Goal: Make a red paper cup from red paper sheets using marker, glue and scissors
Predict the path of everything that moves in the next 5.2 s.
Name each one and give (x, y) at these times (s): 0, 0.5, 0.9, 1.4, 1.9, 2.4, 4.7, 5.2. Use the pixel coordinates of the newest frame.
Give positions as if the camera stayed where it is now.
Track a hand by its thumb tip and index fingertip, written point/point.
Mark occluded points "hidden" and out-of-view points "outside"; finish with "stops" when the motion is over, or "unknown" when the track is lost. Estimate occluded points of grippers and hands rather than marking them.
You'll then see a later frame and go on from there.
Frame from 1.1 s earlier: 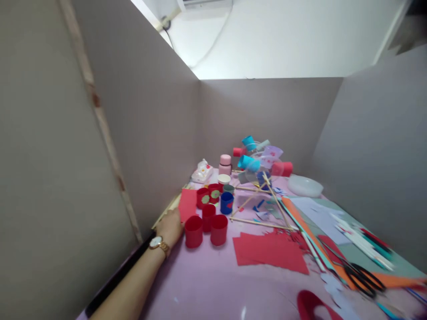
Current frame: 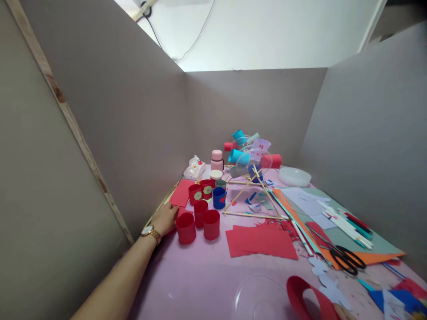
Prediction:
red paper tube: hidden (311, 300) (310, 292) (307, 281) (319, 284) (360, 278) outside outside
small red paper square: hidden (171, 223) (169, 210) outside outside outside (274, 312) (274, 305)
clear round plastic lid: (262, 302) (262, 302) (262, 302) (262, 302) (269, 314) (290, 239) (317, 235) (317, 235)
left hand: (180, 215)/(180, 209) (183, 208)/(180, 205) (160, 202)/(157, 199) (290, 307)/(289, 318) (236, 281)/(238, 291) (271, 221)/(268, 222) unknown

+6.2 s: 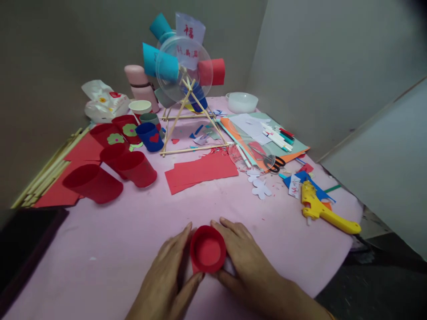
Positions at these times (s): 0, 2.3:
red paper tube: (207, 250) (217, 255)
small red paper square: (208, 254) (213, 233)
left hand: (197, 265)/(192, 227) (199, 270)/(201, 228)
right hand: (218, 269)/(212, 227) (230, 264)/(220, 226)

